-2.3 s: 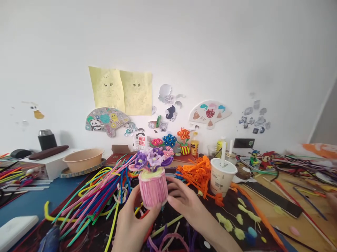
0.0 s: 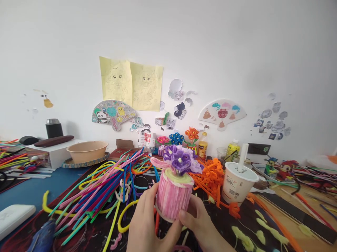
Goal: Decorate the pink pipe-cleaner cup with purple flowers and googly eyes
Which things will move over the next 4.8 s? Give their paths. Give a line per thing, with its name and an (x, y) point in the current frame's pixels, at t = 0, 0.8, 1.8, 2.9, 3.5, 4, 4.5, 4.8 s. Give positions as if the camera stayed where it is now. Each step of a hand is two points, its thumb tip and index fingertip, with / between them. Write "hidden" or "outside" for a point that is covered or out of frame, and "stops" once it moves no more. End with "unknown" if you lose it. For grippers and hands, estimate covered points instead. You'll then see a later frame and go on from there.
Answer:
pink pipe-cleaner cup with purple flowers: (175, 184) (175, 183) (177, 179) (184, 178) (182, 180) (181, 181) stops
left hand: (173, 209)/(163, 185) (171, 210)/(160, 184) (152, 204)/(154, 186) (173, 187)/(177, 182) (161, 163)/(155, 168) (167, 176)/(162, 184) (161, 165)/(157, 175) (157, 146)/(153, 155)
right hand: (182, 216)/(166, 196) (178, 217)/(170, 187) (171, 204)/(178, 181) (176, 197)/(189, 178) (177, 197)/(190, 177) stops

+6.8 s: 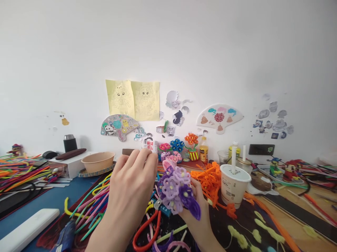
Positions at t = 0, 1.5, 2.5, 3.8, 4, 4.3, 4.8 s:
pink pipe-cleaner cup with purple flowers: (178, 189) (177, 178) (175, 172) (177, 178) (178, 178) (179, 181) (184, 185)
left hand: (154, 163)/(156, 163) (156, 217)/(157, 218) (174, 185)/(189, 178) (162, 196)/(156, 211) (160, 184)/(165, 185) (171, 176)/(174, 178) (170, 180)/(179, 185)
right hand: (175, 203)/(185, 182) (173, 197)/(182, 182) (172, 200)/(181, 183) (172, 195)/(182, 181) stops

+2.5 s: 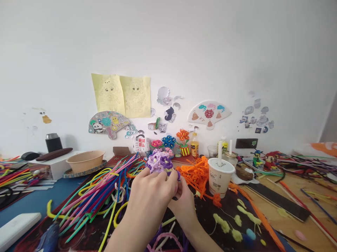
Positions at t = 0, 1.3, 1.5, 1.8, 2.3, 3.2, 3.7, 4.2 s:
pink pipe-cleaner cup with purple flowers: (163, 168) (166, 174) (166, 175) (168, 177) (171, 180) (171, 179) (169, 181) (171, 182)
left hand: (160, 181)/(175, 173) (148, 193)/(142, 208) (146, 181)/(150, 182) (155, 173)/(159, 174) (156, 176)/(164, 181) (153, 171)/(157, 179) (169, 162)/(160, 168) (161, 168)/(163, 175)
right hand: (160, 196)/(170, 179) (161, 191)/(171, 176) (162, 191)/(173, 177) (163, 191)/(175, 176) (162, 193)/(174, 176) (165, 191)/(176, 175) stops

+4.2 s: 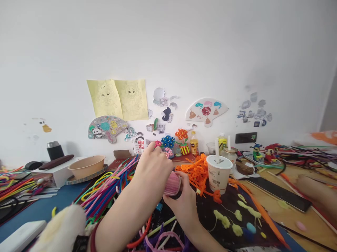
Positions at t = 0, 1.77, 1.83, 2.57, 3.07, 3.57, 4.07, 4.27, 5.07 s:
pink pipe-cleaner cup with purple flowers: (170, 182) (162, 175) (162, 175) (163, 174) (164, 173) (162, 176) (160, 181) stops
left hand: (158, 170)/(160, 176) (149, 213)/(145, 231) (149, 207)/(145, 224) (176, 209)/(171, 227) unknown

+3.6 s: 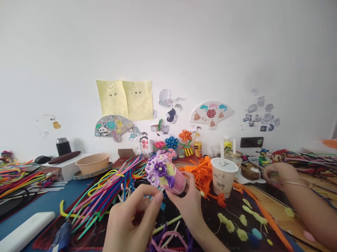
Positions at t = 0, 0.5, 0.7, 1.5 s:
left hand: (165, 195)/(161, 204) (152, 181)/(152, 181) (150, 181)/(150, 181) (148, 172)/(147, 176)

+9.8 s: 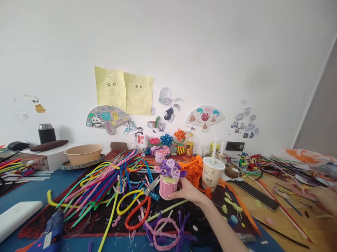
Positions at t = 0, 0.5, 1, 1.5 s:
right hand: (168, 199)/(166, 179) (169, 202)/(166, 179) (181, 217)/(173, 195) (221, 241)/(198, 207)

